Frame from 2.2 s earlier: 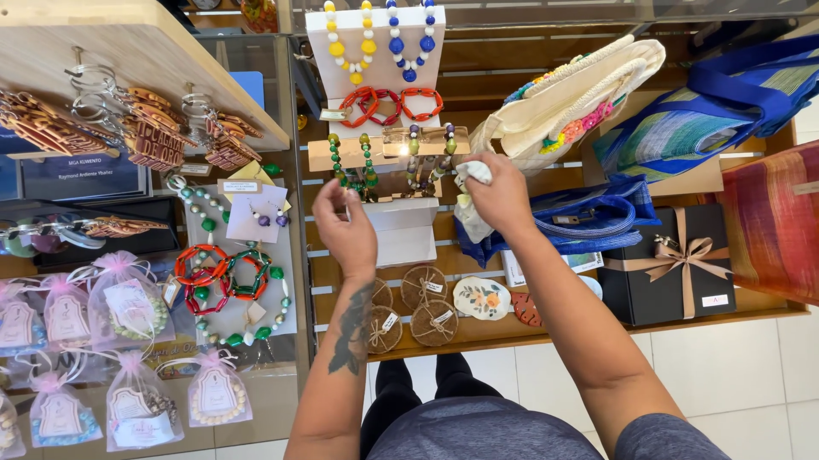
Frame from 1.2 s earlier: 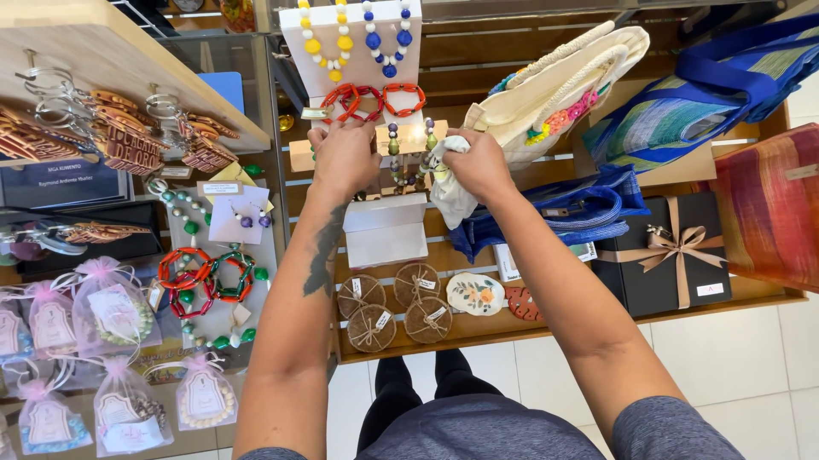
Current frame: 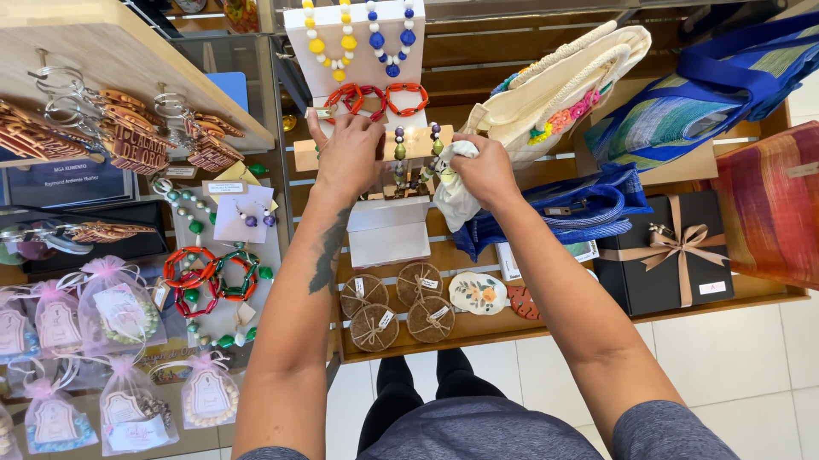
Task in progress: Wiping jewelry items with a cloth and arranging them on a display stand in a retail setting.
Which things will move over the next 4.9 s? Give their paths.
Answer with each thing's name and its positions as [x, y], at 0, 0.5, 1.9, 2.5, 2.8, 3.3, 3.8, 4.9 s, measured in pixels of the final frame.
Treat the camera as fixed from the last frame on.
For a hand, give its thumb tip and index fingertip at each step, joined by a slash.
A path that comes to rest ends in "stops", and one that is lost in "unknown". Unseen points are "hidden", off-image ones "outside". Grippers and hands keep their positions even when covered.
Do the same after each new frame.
left hand: [385, 168]/[379, 137] [390, 165]/[383, 135] [383, 170]/[381, 127] [377, 165]/[373, 131] [375, 163]/[371, 131] [376, 166]/[374, 120] [367, 167]/[369, 118] [367, 174]/[364, 123]
right hand: [452, 160]/[450, 138] [454, 160]/[452, 139] [450, 162]/[450, 133] [447, 163]/[447, 135] [446, 164]/[444, 135] [444, 163]/[442, 137] [444, 164]/[441, 140] [440, 162]/[434, 134]

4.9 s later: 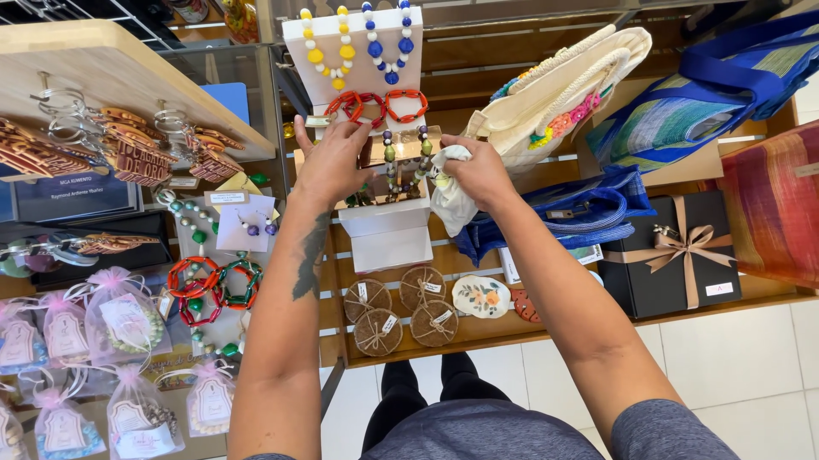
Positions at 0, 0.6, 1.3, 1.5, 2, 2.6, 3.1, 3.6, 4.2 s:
white cleaning cloth: [450, 192] [444, 230] hidden hidden hidden [423, 213] [422, 188] stops
left hand: [372, 179]/[369, 129] [351, 219]/[344, 212] [359, 209]/[340, 197] [358, 207]/[340, 197] [359, 207]/[339, 198] [380, 198]/[371, 193] [299, 172]/[292, 162] stops
right hand: [445, 166]/[439, 138] [436, 219]/[434, 202] [399, 233]/[379, 195] [401, 233]/[380, 197] [399, 234]/[377, 199] [421, 193]/[429, 178] [443, 142]/[437, 142] [434, 142]/[436, 137] [434, 149]/[440, 139]

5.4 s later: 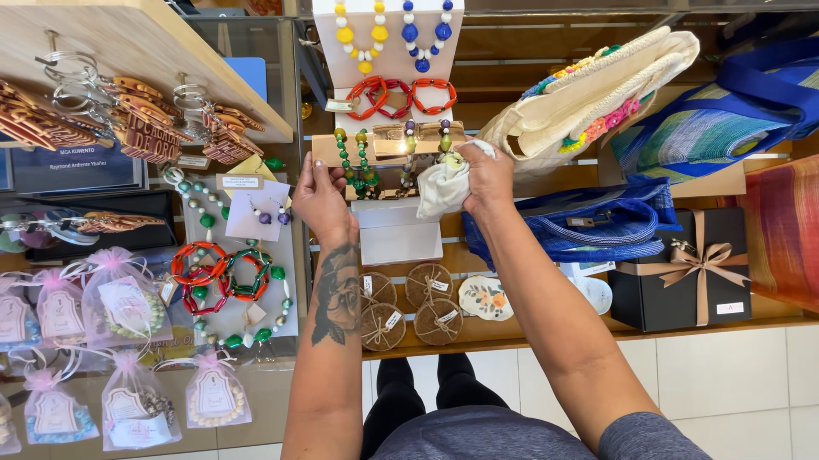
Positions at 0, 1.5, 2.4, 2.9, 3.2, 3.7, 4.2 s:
left hand: [318, 163]/[312, 149] [380, 178]/[384, 169] [381, 168]/[390, 166] [358, 212]/[332, 192] [364, 210]/[344, 195] stops

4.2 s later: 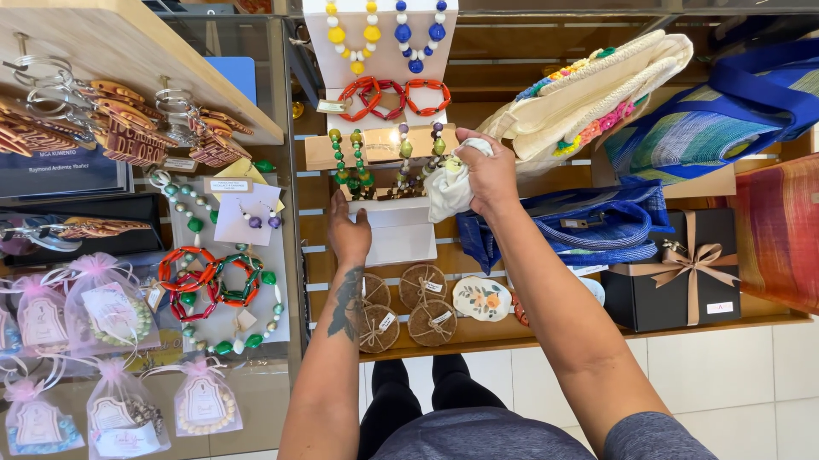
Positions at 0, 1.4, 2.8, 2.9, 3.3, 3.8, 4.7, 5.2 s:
white cleaning cloth: [450, 184] [435, 265] [440, 189] [438, 187] [439, 187] [444, 186] [444, 189] [384, 271]
gold display stand with beaded necklaces: [383, 147] [386, 157] [357, 154] [359, 151] [363, 152] [363, 153] [360, 158] [353, 210]
left hand: [360, 211]/[340, 190] [390, 251]/[392, 240] [298, 160]/[303, 151] [299, 159]/[305, 150] [300, 161]/[307, 155] [301, 164]/[310, 158] [303, 178]/[306, 170] [353, 249]/[395, 233]
right hand: [457, 148]/[456, 131] [434, 263]/[443, 230] [440, 150]/[438, 148] [439, 147]/[435, 145] [441, 151]/[438, 149] [442, 152]/[440, 150] [441, 155]/[439, 154] [384, 286]/[382, 254]

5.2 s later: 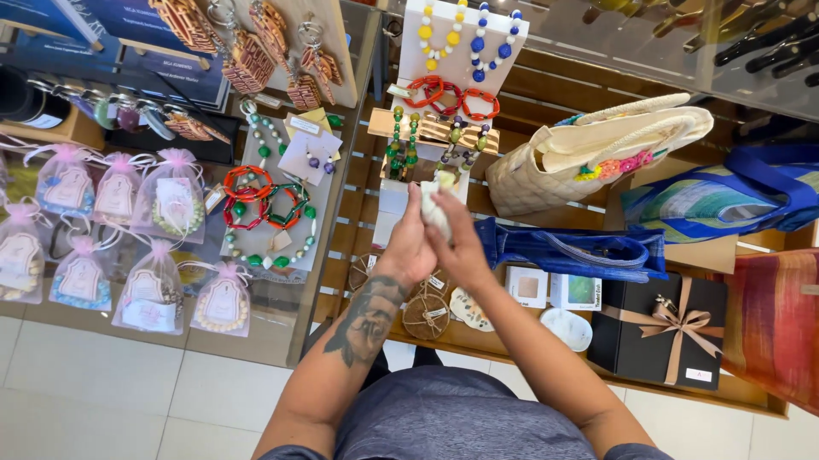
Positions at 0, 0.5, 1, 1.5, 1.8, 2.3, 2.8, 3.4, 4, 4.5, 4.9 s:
white cleaning cloth: [435, 211] [438, 248] [391, 250] [391, 262] [394, 251] [405, 235] [425, 252] [468, 200] [497, 250] [494, 256] [490, 248]
lilac card with purple earrings: [310, 153] [310, 153] [310, 153] [310, 153] [310, 153] [334, 139] [345, 139] [396, 148] [452, 230] [456, 248] [452, 245]
left hand: [411, 191]/[446, 193] [364, 247]/[359, 228] [264, 250]/[259, 238] [315, 249]/[313, 235] [315, 209]/[308, 195] [314, 151]/[304, 132] [318, 144]/[313, 133] [368, 156]/[372, 149] [431, 230]/[435, 223] [434, 246]/[439, 240] [437, 242]/[441, 234]
right hand: [431, 225]/[439, 195] [444, 242]/[445, 214] [407, 236]/[394, 217] [406, 249]/[389, 236] [409, 245]/[391, 229] [422, 227]/[404, 212] [442, 243]/[425, 229] [488, 173]/[471, 157] [483, 234]/[483, 217] [480, 250]/[481, 241] [477, 245]/[478, 237]

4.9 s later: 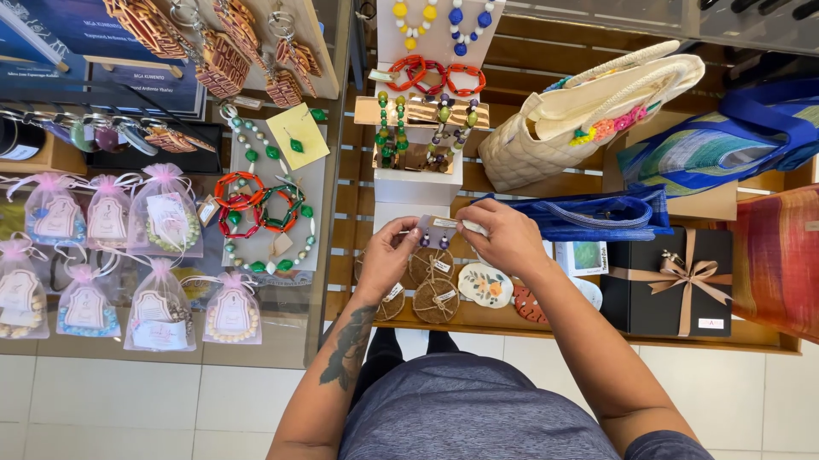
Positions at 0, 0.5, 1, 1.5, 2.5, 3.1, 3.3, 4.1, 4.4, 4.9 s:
white cleaning cloth: [472, 230] [465, 231] [461, 228] [462, 223] [460, 222] [462, 221] [464, 213] [453, 188] stops
lilac card with purple earrings: [435, 233] [433, 236] [433, 234] [428, 227] [430, 226] [432, 220] [437, 209] [437, 165] [436, 172] [438, 162]
left hand: [418, 232]/[422, 223] [419, 233]/[422, 225] [426, 234]/[426, 218] [413, 224]/[414, 216] [416, 222]/[417, 213] [416, 216]/[418, 207] [424, 202]/[426, 194] [423, 167]/[420, 152] [418, 173]/[418, 161] [422, 165]/[421, 147]
right hand: [458, 229]/[459, 221] [454, 235]/[452, 226] [456, 232]/[453, 222] [451, 227]/[448, 212] [448, 221]/[450, 212] [450, 221]/[453, 209] [454, 209]/[457, 198] [452, 161]/[457, 158] [449, 169]/[455, 165] [451, 163]/[456, 158]

